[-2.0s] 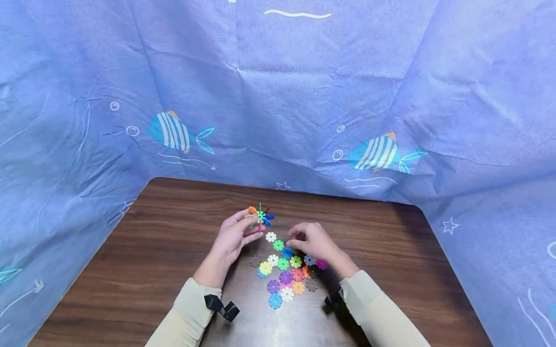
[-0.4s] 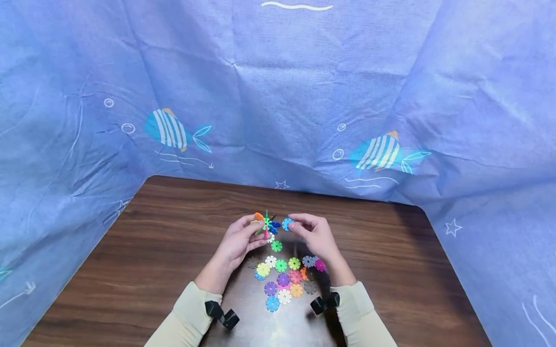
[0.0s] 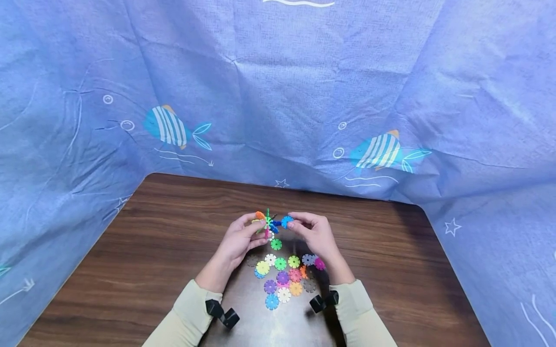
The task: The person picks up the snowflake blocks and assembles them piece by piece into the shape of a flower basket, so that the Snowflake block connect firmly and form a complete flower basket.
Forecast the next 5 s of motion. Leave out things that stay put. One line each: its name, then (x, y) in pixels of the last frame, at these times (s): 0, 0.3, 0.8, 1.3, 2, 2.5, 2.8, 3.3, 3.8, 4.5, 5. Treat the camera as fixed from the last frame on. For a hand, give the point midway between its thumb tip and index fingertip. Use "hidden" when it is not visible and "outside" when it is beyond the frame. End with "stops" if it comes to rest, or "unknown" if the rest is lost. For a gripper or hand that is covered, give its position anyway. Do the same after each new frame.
blue snowflake block: (287, 223) (288, 222) (287, 224) (286, 224) (284, 223) (282, 223) (278, 223) (276, 227) (277, 228) stops
white snowflake block: (308, 259) (308, 259) (308, 259) (308, 259) (308, 259) (308, 259) (308, 259) (308, 261) (307, 259) (303, 247) (295, 220)
right hand: (289, 221) (290, 221) (288, 224) (288, 224) (286, 225) (288, 227) (303, 239) (305, 258) (306, 260) (303, 248) (297, 220)

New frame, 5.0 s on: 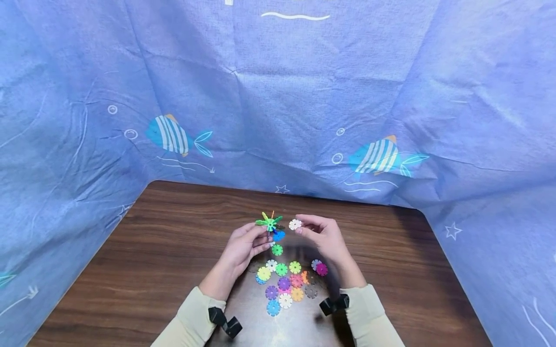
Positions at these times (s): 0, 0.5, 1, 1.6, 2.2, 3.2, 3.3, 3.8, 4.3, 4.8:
blue snowflake block: (279, 236) (279, 237) (280, 238) (284, 239) (279, 240) (265, 238) stops
white snowflake block: (295, 225) (291, 227) (290, 229) (292, 230) (288, 231) (276, 234) stops
pink snowflake block: (321, 269) (321, 269) (321, 269) (321, 269) (321, 269) (321, 269) (321, 269) (320, 269) (313, 246) (292, 228)
right hand: (297, 225) (292, 229) (291, 230) (292, 232) (291, 232) (316, 246) (319, 252) (322, 271) (312, 246) (294, 227)

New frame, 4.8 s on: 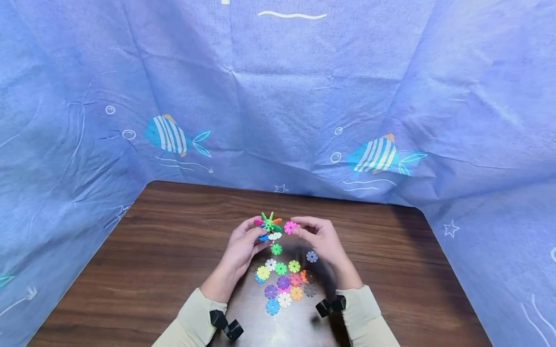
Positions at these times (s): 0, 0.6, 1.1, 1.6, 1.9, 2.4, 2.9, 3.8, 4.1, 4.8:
blue snowflake block: (263, 238) (267, 240) (268, 242) (258, 234) (256, 233) (252, 231) (252, 230) (252, 228) (254, 228) (259, 229)
pink snowflake block: (290, 227) (289, 228) (287, 230) (283, 234) (282, 235) (278, 232) (276, 233) (277, 235) (277, 235) (281, 238)
white snowflake block: (312, 256) (312, 256) (312, 256) (312, 256) (312, 256) (312, 256) (311, 259) (295, 229) (290, 227) (289, 228)
right hand: (293, 226) (291, 228) (288, 232) (284, 235) (286, 236) (311, 243) (313, 259) (297, 228) (293, 226) (289, 229)

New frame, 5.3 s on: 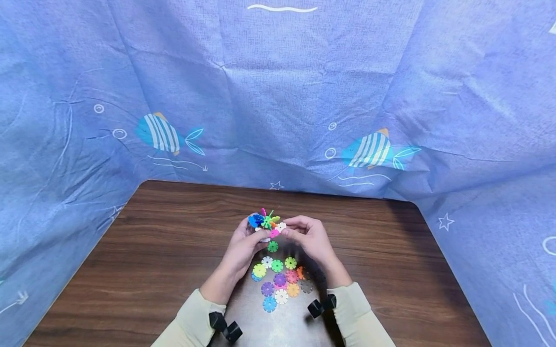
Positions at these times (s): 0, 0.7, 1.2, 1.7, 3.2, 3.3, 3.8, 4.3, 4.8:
multicolored snowflake block assembly: (268, 221) (263, 219) (263, 221) (262, 222) (265, 224) (265, 224) (265, 224) (260, 222) (250, 217)
blue snowflake block: (254, 221) (248, 213) (247, 215) (248, 215) (252, 217) (252, 217) (252, 215) (246, 212) (240, 207)
white snowflake block: (259, 228) (252, 228) (246, 227) (246, 227) (251, 228) (250, 228) (252, 228) (244, 224) (234, 217)
pink snowflake block: (274, 233) (262, 229) (258, 237) (258, 237) (261, 241) (262, 241) (262, 240) hidden hidden
white snowflake block: (281, 227) (274, 225) (268, 235) (267, 236) (272, 239) (271, 239) (272, 237) (261, 237) (249, 232)
yellow snowflake block: (290, 263) (290, 263) (289, 264) (291, 258) (281, 228) (281, 228) (279, 229) (272, 228) (260, 227)
left hand: (264, 225) (258, 218) (261, 224) (262, 226) (262, 226) (262, 225) (264, 225) (258, 226) (248, 221)
right hand: (283, 229) (288, 237) (289, 261) (289, 262) (282, 230) (283, 230) (281, 231) (281, 233) (278, 244)

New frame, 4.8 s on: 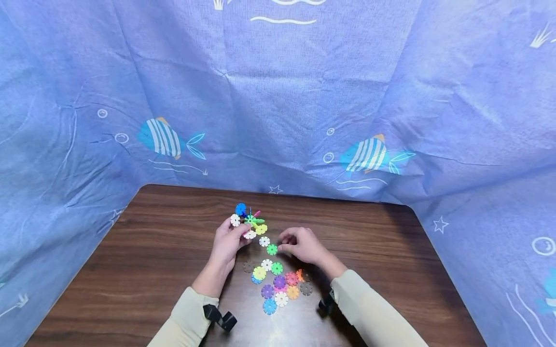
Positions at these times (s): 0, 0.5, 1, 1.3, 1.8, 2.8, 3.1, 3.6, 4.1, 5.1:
multicolored snowflake block assembly: (250, 220) (251, 221) (256, 223) (260, 225) (265, 227) (265, 226) (266, 226) (261, 224) (261, 224) (265, 227)
blue snowflake block: (241, 209) (242, 209) (247, 211) (252, 214) (257, 213) (262, 211) (265, 211) (261, 209) (261, 209) (267, 212)
white snowflake block: (235, 220) (235, 220) (241, 221) (245, 224) (249, 225) (252, 218) (254, 217) (249, 213) (250, 213) (254, 215)
pink snowflake block: hidden hidden hidden hidden (249, 233) (251, 228) (251, 226) (245, 222) (245, 222) (249, 224)
white snowflake block: (249, 234) (249, 235) (254, 236) (258, 239) (263, 242) hidden hidden (247, 229) (247, 230) (251, 232)
yellow snowflake block: (261, 229) (260, 230) (266, 232) (270, 235) (274, 239) (272, 237) (272, 238) (264, 236) (263, 235) (267, 240)
green snowflake block: (272, 250) (272, 249) (281, 227) (283, 227) (282, 229) (280, 229) (279, 231) (272, 230) (273, 232) (277, 235)
brown snowflake block: (306, 275) (306, 275) (306, 275) (306, 275) (306, 275) (306, 275) (306, 275) (306, 275) (306, 275) (295, 230)
left hand: (248, 224) (248, 225) (254, 227) (258, 229) (262, 230) (261, 228) (264, 230) (257, 227) (257, 226) (261, 229)
right hand: (278, 246) (272, 250) (281, 228) (285, 226) (285, 228) (282, 230) (282, 232) (289, 237) (302, 266) (299, 229)

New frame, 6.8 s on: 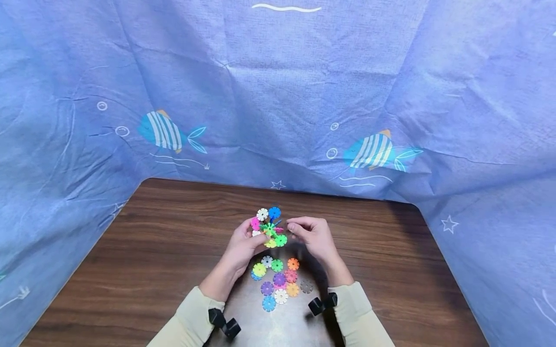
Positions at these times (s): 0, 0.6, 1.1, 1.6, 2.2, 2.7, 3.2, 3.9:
multicolored snowflake block assembly: (269, 229) (267, 229) (267, 228) (265, 228) (258, 223) (261, 225) (265, 227) (266, 227)
white snowflake block: (262, 215) (260, 216) (261, 213) (258, 214) (252, 209) (261, 209) (266, 211) (268, 211)
pink snowflake block: (255, 224) (254, 224) (254, 224) (251, 223) (244, 217) (250, 213) (254, 215) (257, 215)
white snowflake block: (256, 233) (254, 234) (254, 232) (251, 232) (243, 226) (246, 222) (250, 224) (251, 224)
yellow snowflake block: (270, 243) (268, 243) (268, 242) (264, 242) (256, 236) (255, 236) (257, 240) hidden
green snowflake block: (281, 240) (279, 241) (278, 238) (275, 239) (266, 235) (264, 239) stops
brown snowflake block: (285, 226) (284, 227) (283, 227) (281, 228) (273, 225) (274, 235) (275, 239) (276, 241)
orange snowflake block: (293, 264) (293, 264) (293, 264) (293, 264) (290, 266) (292, 246) (285, 225) (281, 228)
right hand: (288, 226) (286, 230) (285, 229) (288, 231) (289, 263) (292, 245) (289, 222) (284, 227)

